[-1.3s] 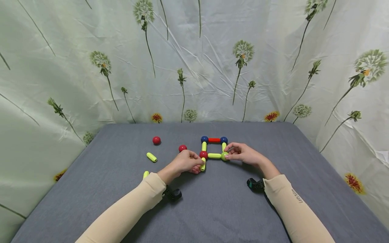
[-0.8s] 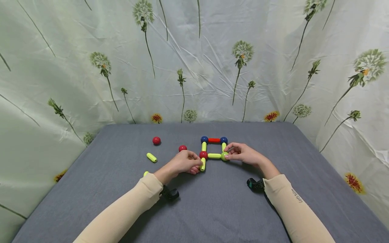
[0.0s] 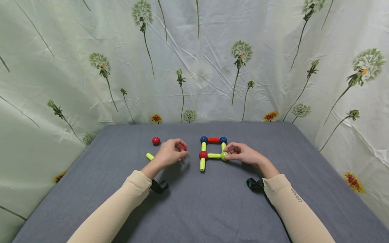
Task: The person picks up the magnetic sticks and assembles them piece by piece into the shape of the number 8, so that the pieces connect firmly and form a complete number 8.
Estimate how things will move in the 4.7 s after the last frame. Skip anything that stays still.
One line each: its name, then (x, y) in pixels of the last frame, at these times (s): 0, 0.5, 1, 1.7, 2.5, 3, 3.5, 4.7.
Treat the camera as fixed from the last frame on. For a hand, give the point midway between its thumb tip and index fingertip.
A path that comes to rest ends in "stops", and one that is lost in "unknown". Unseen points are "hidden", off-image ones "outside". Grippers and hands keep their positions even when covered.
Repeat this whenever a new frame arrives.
red magnetic ball: (184, 148) (183, 150) (183, 150) (183, 150) (186, 156) (190, 165) (195, 173) (201, 175)
left hand: (185, 151) (180, 146) (182, 149) (183, 151) (187, 158) (191, 167) (196, 174) (200, 176)

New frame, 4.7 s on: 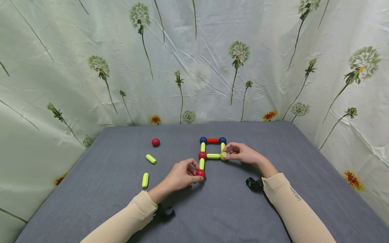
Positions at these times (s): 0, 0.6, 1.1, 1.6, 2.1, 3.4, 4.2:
right hand: (223, 155) (222, 155) (222, 155) (222, 155) (222, 155) (209, 142) (162, 136)

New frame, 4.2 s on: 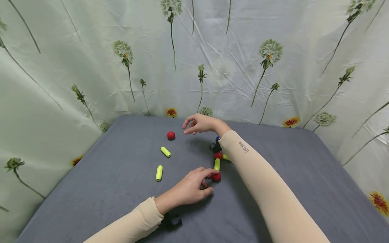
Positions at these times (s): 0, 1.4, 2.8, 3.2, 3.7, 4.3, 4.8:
yellow magnetic stick: (166, 152) (166, 151) (183, 140) (199, 141) (211, 144) (224, 152) (232, 164)
right hand: (183, 131) (159, 152) (183, 142) (198, 142) (211, 145) (225, 154) (233, 166)

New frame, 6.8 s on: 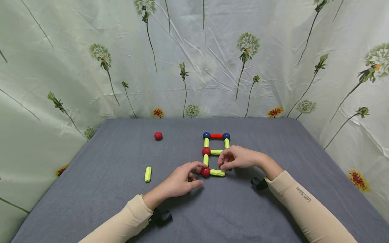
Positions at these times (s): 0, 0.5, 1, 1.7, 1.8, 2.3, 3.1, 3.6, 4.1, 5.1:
right hand: (219, 168) (226, 152) (226, 153) (225, 153) (225, 153) (224, 153) (192, 127) (170, 129) (158, 133) (153, 135)

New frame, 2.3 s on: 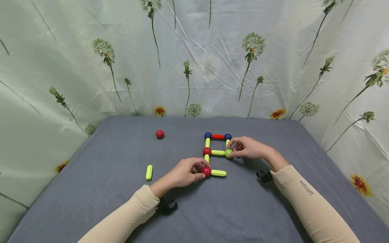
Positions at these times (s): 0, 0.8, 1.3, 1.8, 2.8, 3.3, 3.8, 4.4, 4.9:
red magnetic ball: (160, 134) (160, 134) (160, 134) (160, 134) (160, 133) (168, 135) (175, 136) (184, 135) (195, 138)
right hand: (227, 153) (195, 126) (173, 128) (160, 131) (155, 134) (164, 135) (171, 137) (181, 137) (192, 139)

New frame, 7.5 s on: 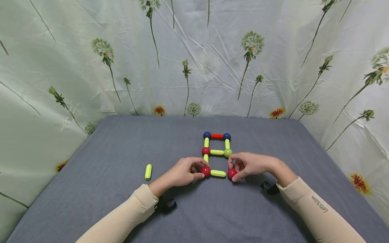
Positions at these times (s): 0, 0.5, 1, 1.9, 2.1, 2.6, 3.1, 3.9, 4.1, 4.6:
yellow magnetic stick: (148, 171) (148, 171) (148, 171) (148, 171) (148, 171) (148, 171) (148, 171) (149, 172) (150, 172) (156, 171)
left hand: (205, 173) (205, 173) (206, 174) (206, 173) (205, 173) (188, 163) (161, 161) (150, 168) (152, 170) (157, 170)
right hand: (231, 176) (230, 177) (229, 177) (230, 175) (231, 173) (234, 158) (234, 153) (230, 152) stops

